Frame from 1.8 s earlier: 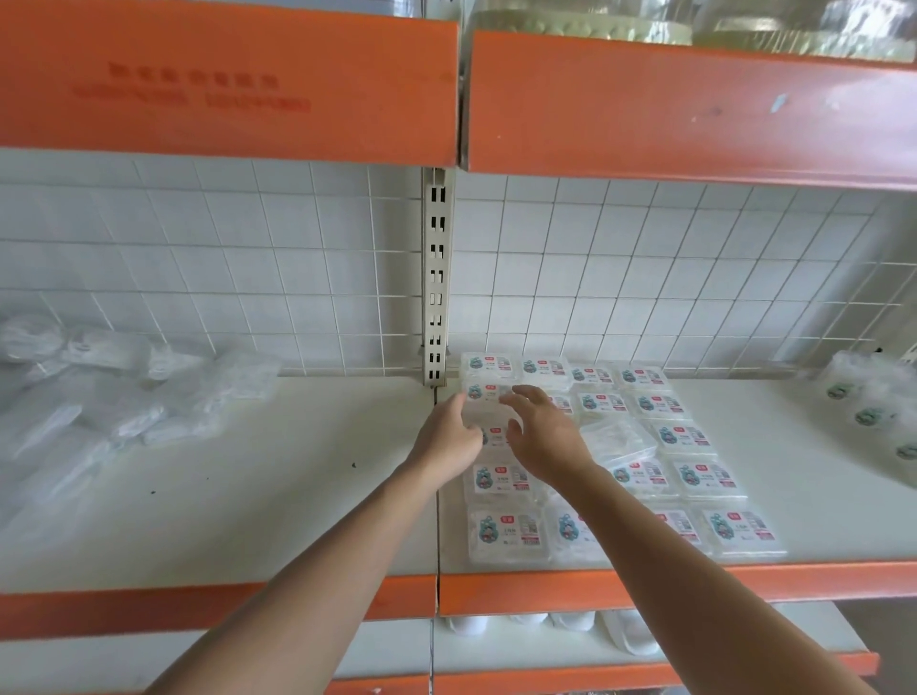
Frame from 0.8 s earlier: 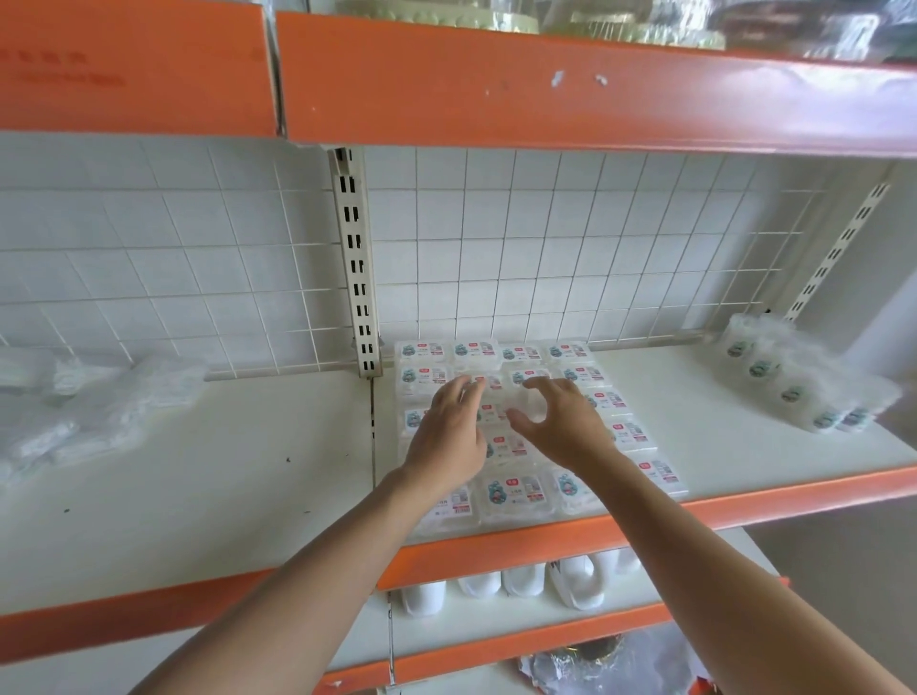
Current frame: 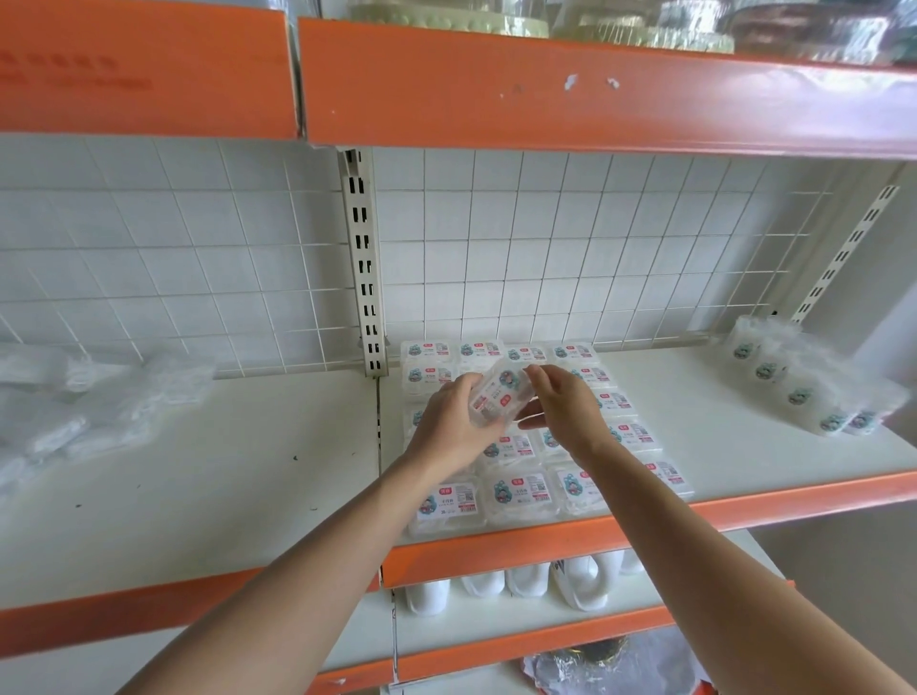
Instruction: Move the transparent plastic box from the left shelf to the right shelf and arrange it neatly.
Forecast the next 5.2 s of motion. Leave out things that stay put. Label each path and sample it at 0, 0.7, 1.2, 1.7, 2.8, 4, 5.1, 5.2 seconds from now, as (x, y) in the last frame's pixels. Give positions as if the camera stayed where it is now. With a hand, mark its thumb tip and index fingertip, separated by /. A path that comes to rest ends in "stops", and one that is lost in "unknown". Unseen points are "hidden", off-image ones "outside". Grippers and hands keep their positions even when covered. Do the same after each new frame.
clear plastic box with label: (502, 393) (483, 390) (493, 379) (485, 373) stops
clear plastic box with label: hidden hidden hidden hidden hidden hidden (208, 404) (266, 402)
clear plastic box with label: hidden hidden hidden hidden hidden (153, 378) (278, 392) (319, 397)
left hand: (504, 413)/(490, 378) (479, 385)/(455, 374) (437, 392)/(439, 362) (443, 409)/(437, 372) (304, 401)/(279, 363) (114, 442)/(118, 409) (221, 427)/(205, 388) (262, 432)/(250, 388)
right hand: (534, 370)/(518, 378) (479, 414)/(496, 373) (495, 401)/(500, 358) (495, 391)/(488, 365) (324, 409)/(330, 356) (178, 407)/(175, 360) (295, 414)/(284, 373) (335, 420)/(324, 378)

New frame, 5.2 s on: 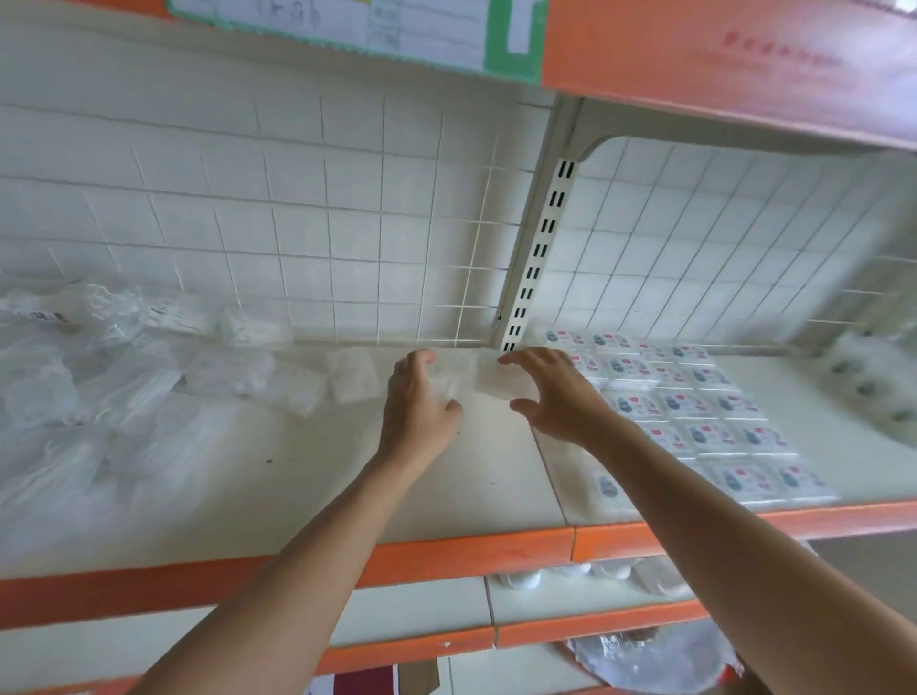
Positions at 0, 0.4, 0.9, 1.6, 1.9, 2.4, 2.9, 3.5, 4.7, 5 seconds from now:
clear plastic box with label: (447, 375) (651, 397) (774, 424) (737, 417) (734, 414) (720, 414) (693, 408) (673, 428) (652, 403) (656, 402)
clear plastic box with label: (504, 375) (666, 409) (737, 432) hidden hidden hidden hidden (746, 440) stops
left hand: (445, 404)/(430, 360) (605, 423)/(597, 375) (686, 442)/(689, 392) (646, 429)/(650, 378) (650, 403)/(646, 389) (635, 396)/(643, 387) (621, 380)/(599, 374) (598, 396)/(607, 390) (589, 399)/(581, 366) (640, 406)/(642, 372)
right hand: (512, 400)/(501, 357) (678, 431)/(661, 389) (729, 445)/(717, 397) (675, 431)/(676, 374) (661, 431)/(665, 367) (651, 437)/(653, 372) (653, 402)/(647, 383) (640, 432)/(635, 377) (635, 414)/(622, 393) (683, 426)/(680, 387)

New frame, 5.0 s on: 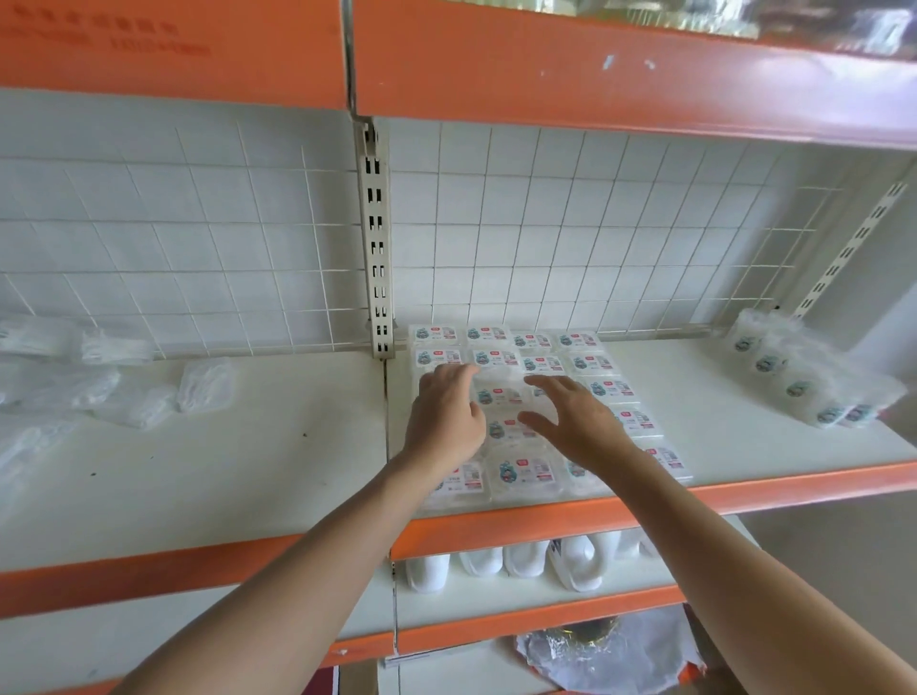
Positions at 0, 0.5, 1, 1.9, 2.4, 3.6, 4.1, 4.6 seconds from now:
clear plastic box with label: (577, 421) (572, 416) (531, 394) (521, 393) (518, 378) (509, 395) (501, 390) (501, 390)
left hand: (467, 396)/(474, 362) (514, 408)/(523, 378) (493, 388)/(491, 366) (489, 382)/(492, 379) (495, 384)/(481, 376) (448, 411)/(462, 387) (451, 419)/(466, 386) (450, 417)/(457, 386)
right hand: (520, 413)/(527, 375) (566, 444)/(572, 386) (530, 419)/(540, 363) (540, 362)/(546, 389) (541, 370)/(538, 368) (512, 415)/(518, 378) (514, 407)/(506, 381) (508, 407)/(504, 380)

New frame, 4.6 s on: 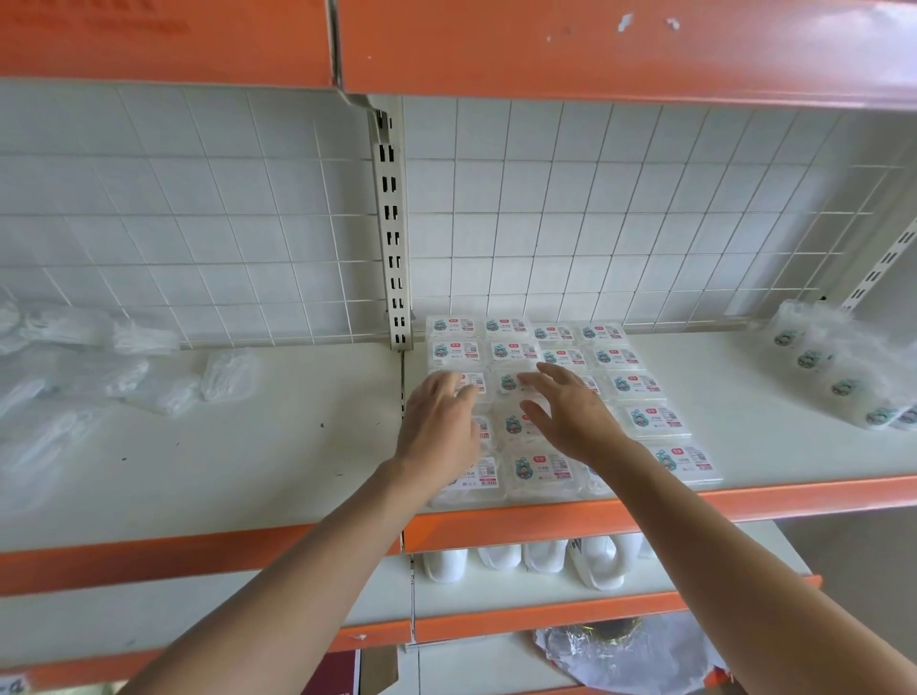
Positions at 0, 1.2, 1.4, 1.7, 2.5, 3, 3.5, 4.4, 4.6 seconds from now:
clear plastic box with label: (231, 375) (231, 375) (231, 375) (235, 368) (317, 358) (449, 383) (473, 409) (464, 414) (469, 425)
clear plastic box with label: (166, 393) hidden hidden (137, 390) (241, 385) (387, 421) hidden hidden hidden
left hand: (464, 411)/(472, 380) (235, 414)/(214, 378) (186, 418)/(174, 383) (174, 421)/(183, 397) (261, 405)/(252, 372) (402, 434)/(378, 405) (448, 430)/(449, 395) (434, 408)/(434, 395) (433, 416)/(428, 397)
right hand: (525, 401)/(521, 373) (279, 413)/(282, 365) (218, 422)/(224, 372) (209, 407)/(224, 373) (310, 378)/(313, 343) (451, 403)/(449, 365) (480, 425)/(469, 396) (465, 421)/(474, 379) (471, 457)/(472, 397)

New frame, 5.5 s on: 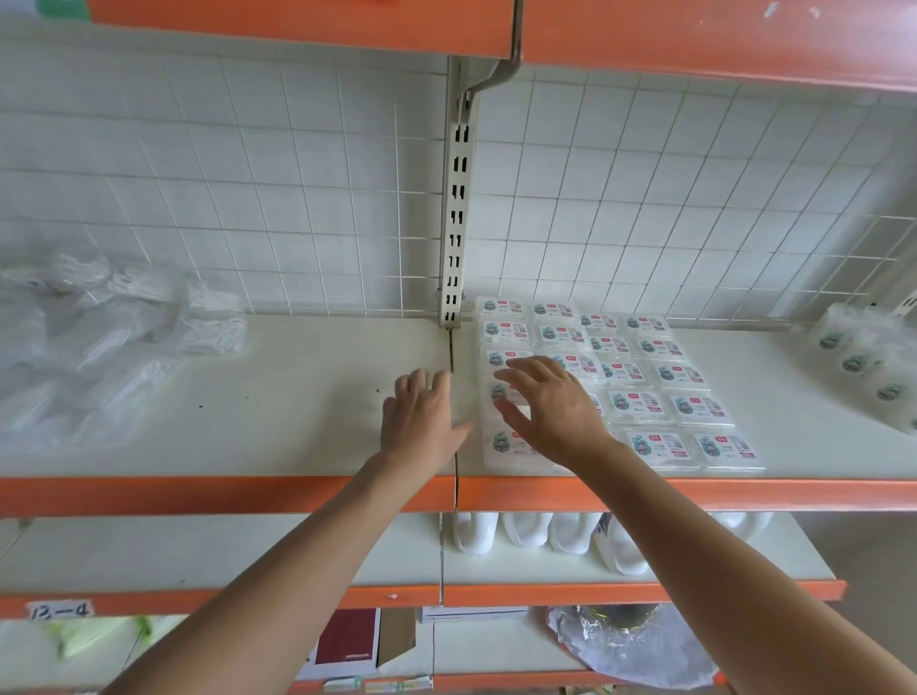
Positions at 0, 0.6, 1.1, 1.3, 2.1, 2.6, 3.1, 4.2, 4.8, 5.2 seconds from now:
clear plastic box with label: (393, 397) (453, 364) (524, 366) (562, 367) (617, 369) (606, 391) (586, 402) hidden (584, 398) (584, 398)
left hand: (470, 416)/(446, 375) (429, 391)/(433, 350) (506, 383)/(510, 345) (541, 384)/(550, 351) (604, 372)/(606, 364) (558, 364)/(560, 345) (542, 417)/(541, 412) (514, 383)/(490, 345) (272, 371)/(252, 336) (189, 366)/(188, 341)
right hand: (499, 400)/(501, 377) (475, 379)/(473, 338) (539, 383)/(550, 344) (575, 384)/(590, 340) (600, 401)/(613, 337) (602, 420)/(607, 375) (584, 425)/(584, 388) (536, 392)/(533, 347) (312, 377)/(317, 329) (215, 369)/(224, 321)

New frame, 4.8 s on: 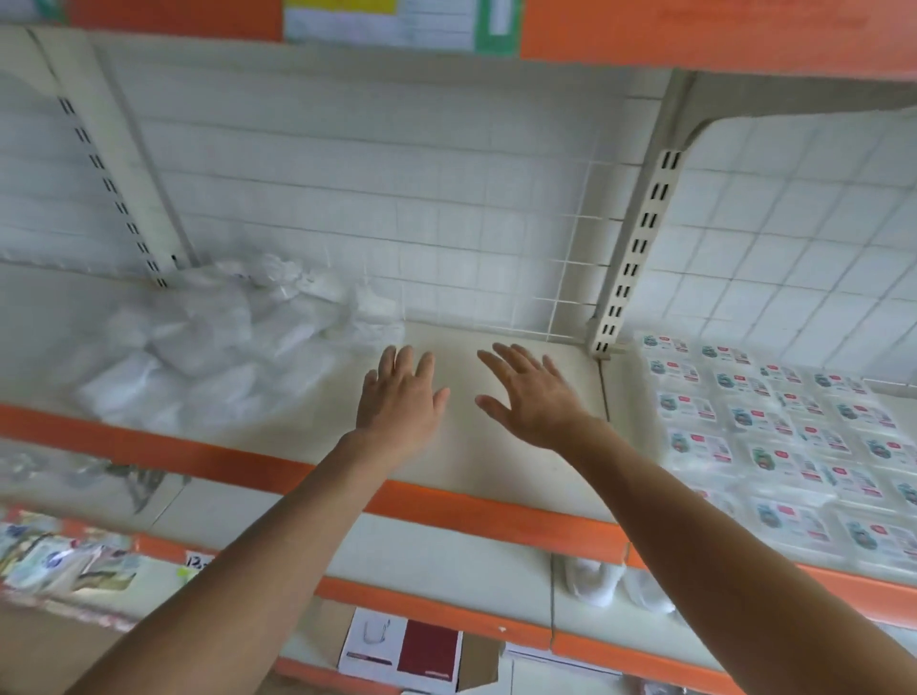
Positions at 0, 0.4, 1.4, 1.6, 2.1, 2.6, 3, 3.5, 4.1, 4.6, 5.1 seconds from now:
clear plastic box with label: hidden hidden (351, 362) (416, 355) (644, 399) (829, 462) (858, 448) (811, 422) (768, 415) (752, 441) (750, 454)
clear plastic box with label: hidden hidden (404, 359) (463, 354) (697, 417) (871, 482) (893, 487) outside outside stops
left hand: (444, 382)/(425, 346) (368, 367)/(365, 342) (352, 375)/(354, 338) (414, 371)/(411, 330) (647, 426)/(642, 379) (840, 482)/(827, 425) (890, 468)/(851, 402) (824, 390)/(772, 388) (734, 425)/(729, 384) (737, 391)/(726, 377) (712, 414)/(725, 422)
right hand: (478, 394)/(483, 346) (385, 372)/(395, 327) (398, 376)/(405, 345) (458, 368)/(462, 334) (701, 428)/(700, 387) (889, 504)/(874, 455) (871, 496)/(862, 443) (868, 435)/(820, 452) (785, 457)/(801, 397) (772, 428)/(772, 387) (753, 494)/(740, 426)

